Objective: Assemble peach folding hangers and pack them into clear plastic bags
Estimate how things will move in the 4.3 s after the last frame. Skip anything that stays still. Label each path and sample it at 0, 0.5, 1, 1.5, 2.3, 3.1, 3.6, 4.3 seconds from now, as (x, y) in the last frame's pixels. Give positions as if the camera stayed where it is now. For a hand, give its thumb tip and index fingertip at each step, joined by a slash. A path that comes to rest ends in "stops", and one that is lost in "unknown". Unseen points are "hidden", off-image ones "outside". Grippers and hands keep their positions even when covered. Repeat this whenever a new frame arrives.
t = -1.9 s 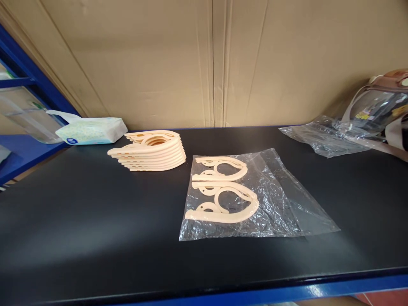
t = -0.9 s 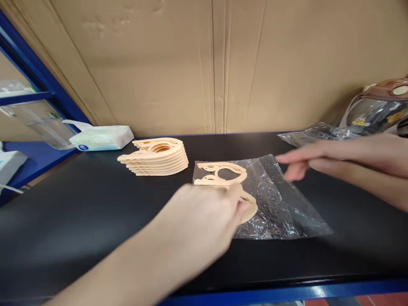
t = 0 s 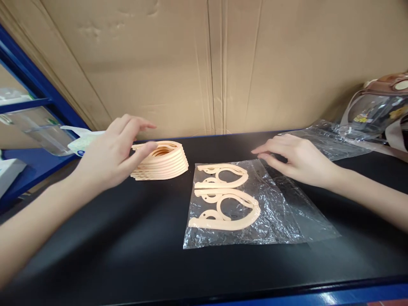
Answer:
peach folding hanger: (157, 150) (153, 153) (153, 153) (208, 155) (236, 178) (241, 180) (283, 148) (282, 175)
left hand: (153, 141)/(154, 130) (151, 161)/(149, 141) (153, 163)/(148, 138) (208, 177)/(192, 127) (232, 200)/(228, 155) (233, 200)/(226, 158) (217, 179)/(218, 157) (205, 179)/(212, 178)
right hand: (265, 156)/(254, 156) (265, 161)/(255, 160) (267, 161)/(252, 152) (274, 150)/(257, 151) (260, 172)/(260, 183) (258, 211)/(245, 156) (289, 158)/(283, 111) (296, 188)/(279, 162)

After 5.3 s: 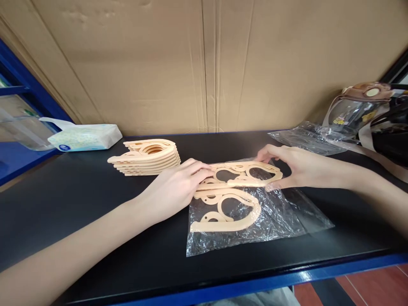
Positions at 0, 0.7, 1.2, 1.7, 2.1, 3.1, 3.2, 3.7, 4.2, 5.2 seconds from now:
clear plastic bag: (252, 208) (249, 209) (250, 209) (250, 211) (251, 211) (248, 213) (248, 212) (249, 200) stops
peach folding hanger: (252, 174) (231, 176) (227, 180) (226, 181) (225, 182) (221, 182) (221, 182) (222, 175) stops
left hand: (199, 178)/(213, 175) (190, 173)/(210, 168) (197, 173)/(212, 169) (197, 172)/(208, 171) (196, 172)/(207, 170) (214, 203)/(210, 160) (214, 201)/(209, 160) (215, 191)/(209, 158) (213, 186)/(209, 160) (209, 239)/(214, 164)
right hand: (263, 189)/(257, 165) (248, 189)/(248, 159) (243, 193)/(239, 160) (248, 190)/(235, 159) (247, 192)/(235, 161) (245, 190)/(234, 164) (244, 189)/(233, 164) (244, 185)/(234, 160) (244, 182)/(233, 153) (253, 190)/(235, 150)

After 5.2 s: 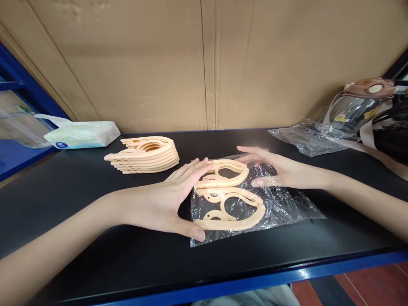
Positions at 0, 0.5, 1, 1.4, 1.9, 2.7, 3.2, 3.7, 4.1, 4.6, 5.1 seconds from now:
clear plastic bag: (249, 198) (248, 196) (247, 195) (247, 195) (247, 197) (247, 197) (245, 193) (240, 190) stops
left hand: (207, 238)/(213, 162) (205, 238)/(213, 163) (205, 238)/(213, 162) (188, 174)/(203, 156) (194, 165)/(206, 160) (188, 164)/(205, 158) (211, 179)/(215, 170) (210, 181)/(209, 161) (208, 181)/(210, 168) unknown
right hand: (252, 187)/(234, 147) (260, 205)/(236, 146) (258, 202)/(235, 147) (258, 202)/(236, 147) (259, 203)/(235, 148) (259, 202)/(234, 150) (256, 201)/(235, 149) (253, 196)/(234, 149) (254, 174)/(241, 143) (265, 152)/(255, 142) (263, 152)/(253, 145)

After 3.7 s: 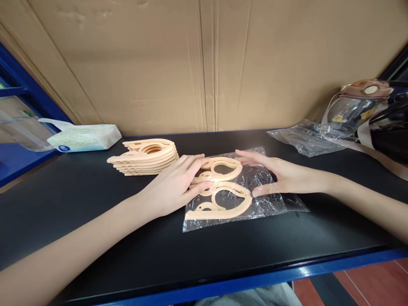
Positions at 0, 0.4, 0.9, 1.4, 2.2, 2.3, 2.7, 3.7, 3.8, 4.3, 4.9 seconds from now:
peach folding hanger: (143, 150) (143, 150) (143, 150) (143, 150) (143, 150) (145, 148) (146, 147) (258, 163) (284, 146) (288, 173) (266, 183)
right hand: (253, 196)/(233, 150) (254, 174)/(241, 145) (264, 153)/(254, 143) (262, 153)/(252, 146) (262, 153)/(254, 146) (263, 153)/(254, 146) (262, 152)/(254, 145) (266, 185)/(253, 139) (284, 165)/(272, 123) (299, 187)/(266, 151) (280, 198)/(245, 157)

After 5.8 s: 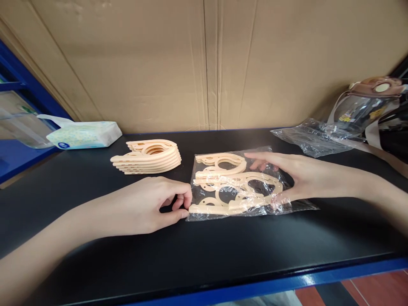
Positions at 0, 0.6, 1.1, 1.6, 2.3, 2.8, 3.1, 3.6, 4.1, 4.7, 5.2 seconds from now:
peach folding hanger: (250, 191) (233, 195) (228, 196) stops
peach folding hanger: (147, 150) (147, 150) (147, 150) (147, 150) (147, 150) (147, 150) (147, 150) (146, 151) (147, 150) (225, 173) (242, 171)
left hand: (184, 213)/(182, 217) (184, 212)/(183, 219) (190, 211)/(183, 218) (190, 210)/(184, 218) (192, 211)/(187, 202) (187, 196)/(183, 193) (165, 160)/(161, 141) (150, 161)/(148, 139) (155, 159)/(149, 139) (236, 202)/(214, 158) (227, 195)/(217, 154)
right hand: (271, 205)/(242, 155) (266, 204)/(238, 158) (262, 199)/(239, 157) (259, 199)/(236, 158) (264, 200)/(238, 157) (266, 197)/(239, 154) (273, 185)/(249, 145) (275, 185)/(251, 144) (275, 176)/(252, 141) (258, 201)/(242, 152) (258, 194)/(246, 148)

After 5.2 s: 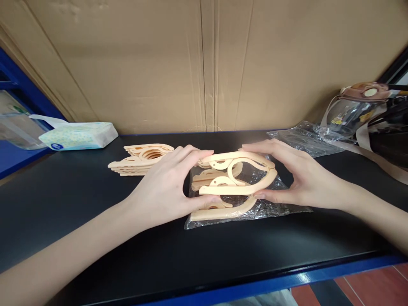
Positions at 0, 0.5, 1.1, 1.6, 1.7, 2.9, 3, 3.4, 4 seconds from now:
clear plastic bag: (242, 196) (242, 196) (244, 189) (243, 190) (243, 190) (242, 190) (242, 190) (242, 190) (249, 188)
peach folding hanger: (237, 173) (248, 174) (289, 167) (251, 177) (251, 178) (230, 179) (225, 179) (219, 178) (227, 174)
left hand: (223, 196)/(213, 156) (228, 200)/(220, 150) (218, 214)/(215, 161) (219, 212)/(217, 161) (219, 212)/(218, 161) (215, 195)/(218, 159) (216, 196)/(218, 159) (216, 196)/(218, 158) (251, 205)/(245, 168)
right hand: (252, 195)/(240, 151) (256, 199)/(244, 140) (297, 180)/(269, 138) (263, 196)/(241, 146) (271, 192)/(247, 145) (255, 185)/(239, 149) (252, 186)/(237, 150) (247, 182)/(237, 150) (261, 159)/(260, 141)

